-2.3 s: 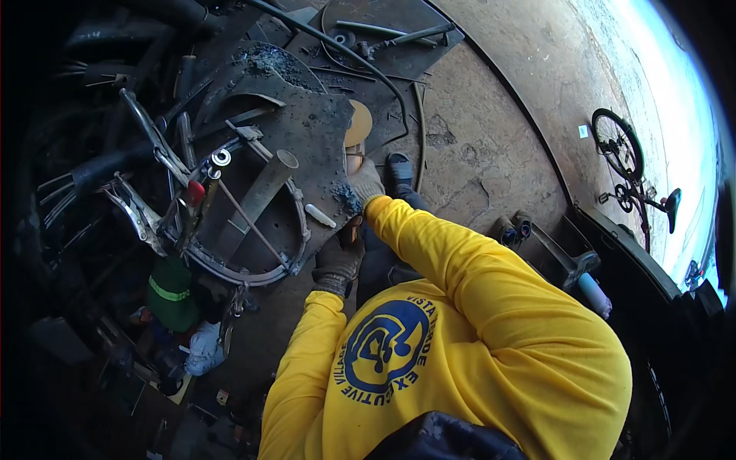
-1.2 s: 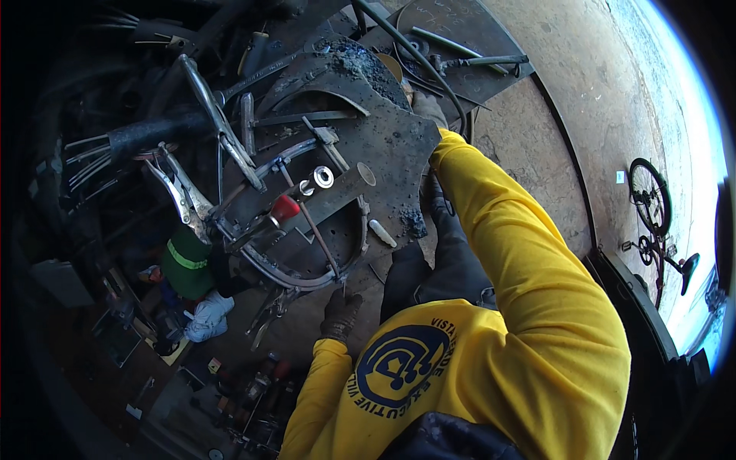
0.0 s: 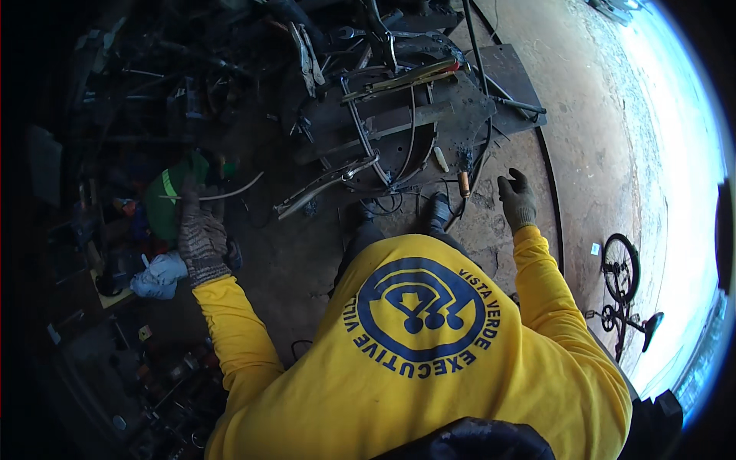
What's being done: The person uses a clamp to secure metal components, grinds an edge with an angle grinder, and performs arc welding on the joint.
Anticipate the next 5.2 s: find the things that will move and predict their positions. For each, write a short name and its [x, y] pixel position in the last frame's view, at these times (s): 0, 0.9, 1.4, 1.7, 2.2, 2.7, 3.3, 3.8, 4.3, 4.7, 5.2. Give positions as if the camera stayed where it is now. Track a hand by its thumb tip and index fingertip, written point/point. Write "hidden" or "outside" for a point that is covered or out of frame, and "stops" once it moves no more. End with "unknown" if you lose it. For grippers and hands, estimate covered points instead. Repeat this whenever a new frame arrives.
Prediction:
thin curved metal rod: [221, 195] [317, 158] [329, 162] [330, 161] [331, 160] [334, 156] [345, 160] [346, 154] [345, 156] stops
left hand: [188, 193]/[191, 180] [300, 141]/[310, 136] [319, 150]/[322, 142] [317, 147]/[328, 148] [315, 146]/[325, 147] [320, 154]/[322, 143] [332, 146]/[331, 144] [337, 140]/[338, 139] [325, 132]/[331, 132] [303, 134]/[309, 134] [307, 144]/[311, 126]
right hand: [500, 180]/[510, 172] [366, 189]/[358, 185] [379, 187]/[370, 179] [385, 187]/[374, 184] [385, 184]/[373, 184] [386, 184]/[375, 182] [392, 188]/[378, 188] [393, 187]/[382, 187] [379, 187]/[372, 179] [372, 179]/[360, 173] [369, 179]/[360, 171]

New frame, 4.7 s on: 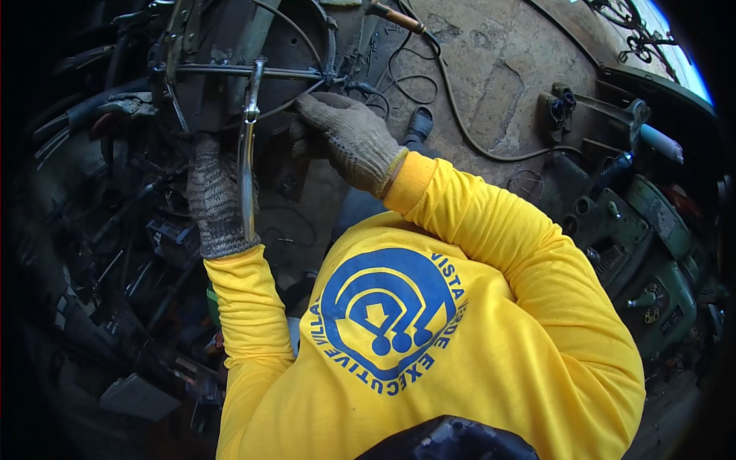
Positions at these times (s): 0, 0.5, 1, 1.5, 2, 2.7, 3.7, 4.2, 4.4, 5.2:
left hand: [219, 144]/[228, 138] [223, 147]/[211, 132] [227, 150]/[215, 133] [230, 152]/[216, 133] [233, 152]/[217, 133] [238, 152]/[221, 131] [252, 146]/[233, 124] [238, 129]/[235, 122] [243, 142]/[226, 120] [226, 142]/[228, 124]
right hand: [304, 97]/[293, 107] [301, 99]/[290, 105] [303, 114]/[297, 97] [312, 93]/[303, 94] [301, 113]/[301, 95] [313, 94]/[301, 95] [327, 94]/[312, 98] [337, 91]/[320, 94] [337, 90]/[319, 92] [318, 90]/[307, 92]

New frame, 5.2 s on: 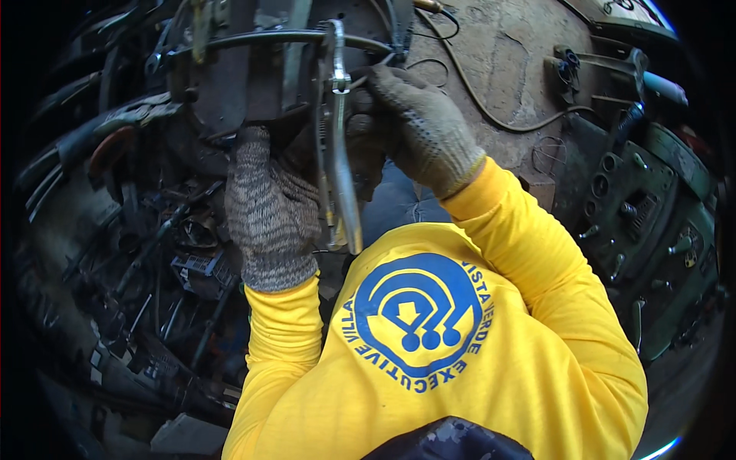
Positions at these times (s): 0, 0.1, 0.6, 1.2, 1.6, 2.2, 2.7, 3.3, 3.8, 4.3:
left hand: [271, 143]/[266, 124] [283, 148]/[275, 132] [287, 147]/[270, 122] [279, 158]/[257, 132] [281, 155]/[261, 130] [272, 159]/[260, 129] [281, 155]/[262, 129] [288, 153]/[256, 125] [298, 156]/[263, 124] [303, 156]/[270, 120]
right hand: [381, 69]/[362, 75] [380, 70]/[361, 75] [379, 71]/[358, 72] [372, 73]/[351, 79] [370, 101]/[353, 98] [369, 93]/[353, 94] [370, 77]/[354, 84] [366, 81]/[348, 86] [372, 87]/[355, 88] [370, 83]/[358, 85]

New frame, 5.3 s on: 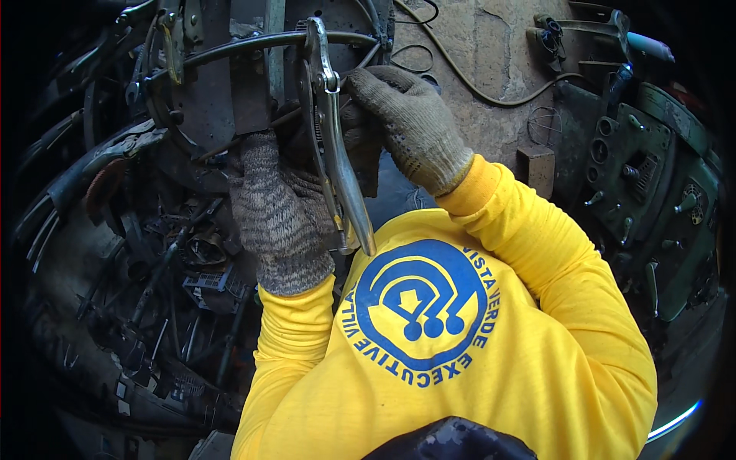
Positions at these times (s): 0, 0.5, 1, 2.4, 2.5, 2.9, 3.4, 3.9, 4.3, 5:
thin curved metal rod: [294, 113] [289, 105] [289, 114] [545, 44] [517, 43] [472, 102] [454, 120] [446, 40] hidden hidden
left hand: [289, 158]/[262, 129] [251, 122]/[265, 104] [264, 119]/[271, 109] [607, 122]/[530, 65] [571, 85]/[514, 57] [507, 115]/[470, 114] [471, 135]/[453, 124] [465, 35]/[431, 19] outside [506, 0]/outside
right hand: [355, 78]/[344, 80] [352, 70]/[339, 76] [391, 107]/[367, 93] outside/[435, 2] outside [377, 12]/outside [406, 25]/[404, 21] [499, 38]/[494, 21] [511, 20]/outside [529, 73]/[462, 42]

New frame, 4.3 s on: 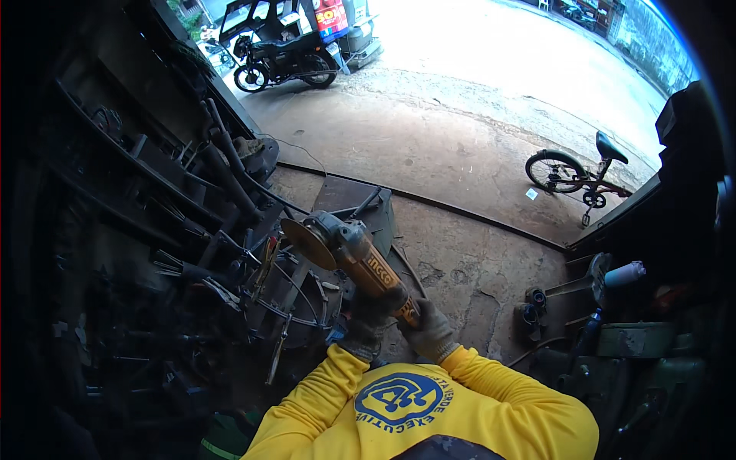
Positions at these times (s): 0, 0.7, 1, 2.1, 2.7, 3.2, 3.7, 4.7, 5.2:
orange angle grinder: [366, 262] [346, 286] [329, 286] [390, 227] [403, 242] [396, 245] [391, 243] stops
left hand: [402, 292]/[392, 280] [367, 321]/[373, 303] [341, 323]/[357, 301] [402, 260]/[390, 243] [331, 250]/[326, 254] stops
right hand: [402, 324]/[412, 301] [378, 355]/[359, 335] [360, 363]/[349, 343] [380, 234]/[374, 218] [393, 254]/[396, 240] [385, 255]/[389, 239] stops

